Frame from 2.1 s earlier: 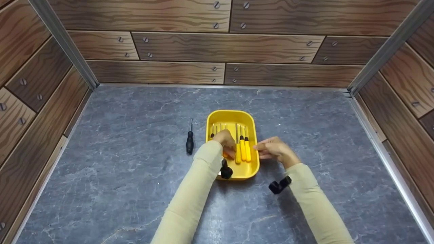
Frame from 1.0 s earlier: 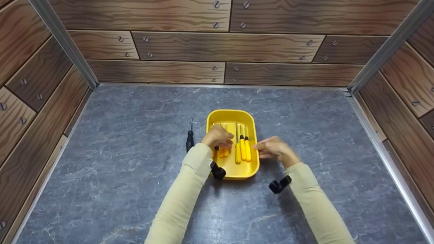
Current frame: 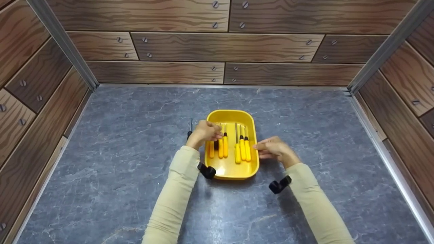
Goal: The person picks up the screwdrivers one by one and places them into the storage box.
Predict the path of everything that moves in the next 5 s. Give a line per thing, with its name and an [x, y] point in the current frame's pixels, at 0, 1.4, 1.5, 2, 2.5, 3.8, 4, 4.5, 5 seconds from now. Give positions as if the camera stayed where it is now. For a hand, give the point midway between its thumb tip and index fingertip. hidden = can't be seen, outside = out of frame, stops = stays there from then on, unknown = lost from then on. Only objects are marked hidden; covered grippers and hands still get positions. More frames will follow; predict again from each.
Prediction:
left hand: [227, 132] [211, 133] [209, 134] [200, 136] [196, 141] [198, 145] [198, 144] [198, 143] [200, 141]

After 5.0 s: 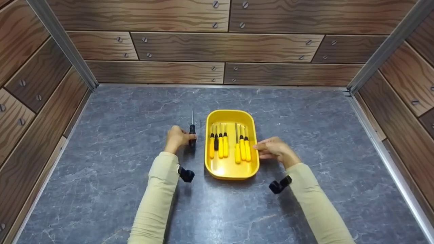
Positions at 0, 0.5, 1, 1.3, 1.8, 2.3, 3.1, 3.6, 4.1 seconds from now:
large black-handled screwdriver: [193, 131] [195, 127] [200, 125] [203, 124] [209, 124] [215, 124] [226, 125] [229, 127] [231, 133]
left hand: [200, 141] [203, 137] [208, 134] [211, 134] [216, 134] [222, 133] [232, 135] [235, 137] [237, 140]

